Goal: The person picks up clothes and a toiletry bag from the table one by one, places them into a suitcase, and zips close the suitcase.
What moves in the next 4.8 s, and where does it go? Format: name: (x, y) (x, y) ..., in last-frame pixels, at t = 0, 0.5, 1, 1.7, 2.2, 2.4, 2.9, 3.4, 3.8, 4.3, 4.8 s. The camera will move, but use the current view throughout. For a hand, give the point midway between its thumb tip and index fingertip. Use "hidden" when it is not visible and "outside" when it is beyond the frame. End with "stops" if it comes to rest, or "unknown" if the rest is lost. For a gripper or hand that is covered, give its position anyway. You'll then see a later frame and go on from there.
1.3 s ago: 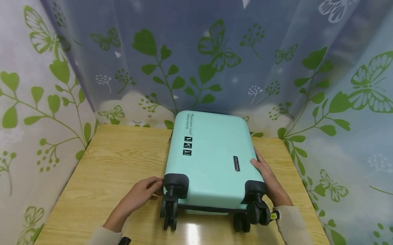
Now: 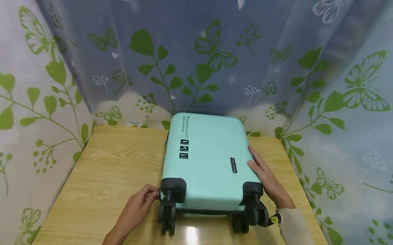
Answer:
left hand: (161, 189) (160, 188) (160, 189) (160, 192) (160, 193) (160, 193) (160, 196) (161, 207) (163, 213) (169, 215) (169, 214)
right hand: (246, 151) (243, 167) (233, 172) (215, 180) (214, 179) (213, 178) (210, 178) stops

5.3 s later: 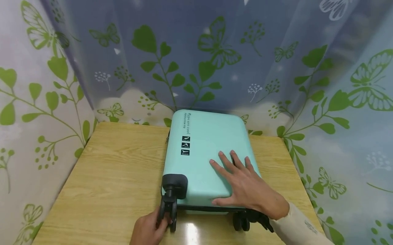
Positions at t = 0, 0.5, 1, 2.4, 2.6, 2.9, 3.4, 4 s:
left hand: (170, 214) (174, 217) (178, 218) (171, 215) (172, 215) (171, 219) (177, 218) (172, 220)
right hand: (211, 177) (213, 177) (212, 177) (239, 177) (240, 177) (242, 175) (241, 172) (240, 177)

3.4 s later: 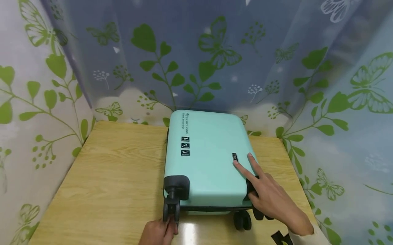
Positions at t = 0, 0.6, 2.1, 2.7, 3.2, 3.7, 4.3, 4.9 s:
left hand: (176, 219) (171, 221) (162, 187) (171, 151) (180, 155) (183, 155) (184, 151) (190, 154)
right hand: (241, 173) (239, 178) (188, 216) (181, 214) (178, 212) (172, 213) (173, 204) (181, 206)

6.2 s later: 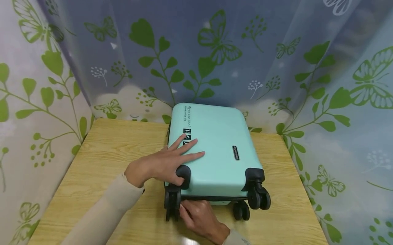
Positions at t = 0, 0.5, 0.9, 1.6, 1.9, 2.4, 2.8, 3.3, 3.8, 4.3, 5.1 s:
mint green hard-shell suitcase: (212, 154) (210, 152) (210, 152) (209, 153) (210, 153) (210, 152) (209, 153) (209, 153) (205, 152) stops
left hand: (194, 164) (189, 161) (189, 161) (189, 161) (188, 161) (188, 161) (188, 161) (188, 162) (181, 159) (170, 150) (162, 154)
right hand: (184, 205) (197, 203) (206, 202) (231, 201) (237, 200) (244, 197) (246, 198) (251, 200) (246, 197) (251, 178) (243, 135)

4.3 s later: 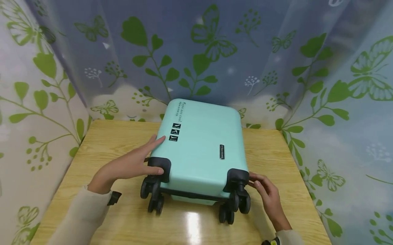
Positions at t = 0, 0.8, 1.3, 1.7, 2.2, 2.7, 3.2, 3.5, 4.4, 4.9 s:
mint green hard-shell suitcase: (201, 150) (200, 150) (202, 151) (202, 153) (196, 151) (194, 149) (194, 149) (194, 149) (192, 145) (192, 145)
left hand: (166, 150) (159, 153) (158, 154) (156, 153) (149, 142) (147, 138) (143, 146) (143, 151) (144, 132) (146, 126)
right hand: (250, 175) (241, 133) (239, 136) (241, 143) (236, 153) (236, 153) (241, 131) (241, 128) (243, 136) (244, 141)

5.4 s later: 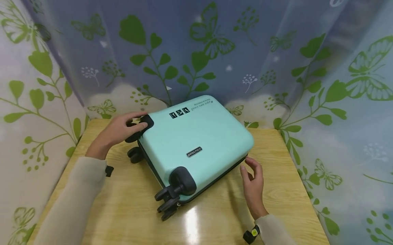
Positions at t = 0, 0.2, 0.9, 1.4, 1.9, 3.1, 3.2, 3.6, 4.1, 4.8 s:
left hand: (151, 120) (160, 124) (175, 134) unknown
right hand: (240, 159) (225, 174) (181, 206) (181, 207) (187, 207) (192, 205) (192, 205) (193, 208) (208, 194) (218, 186)

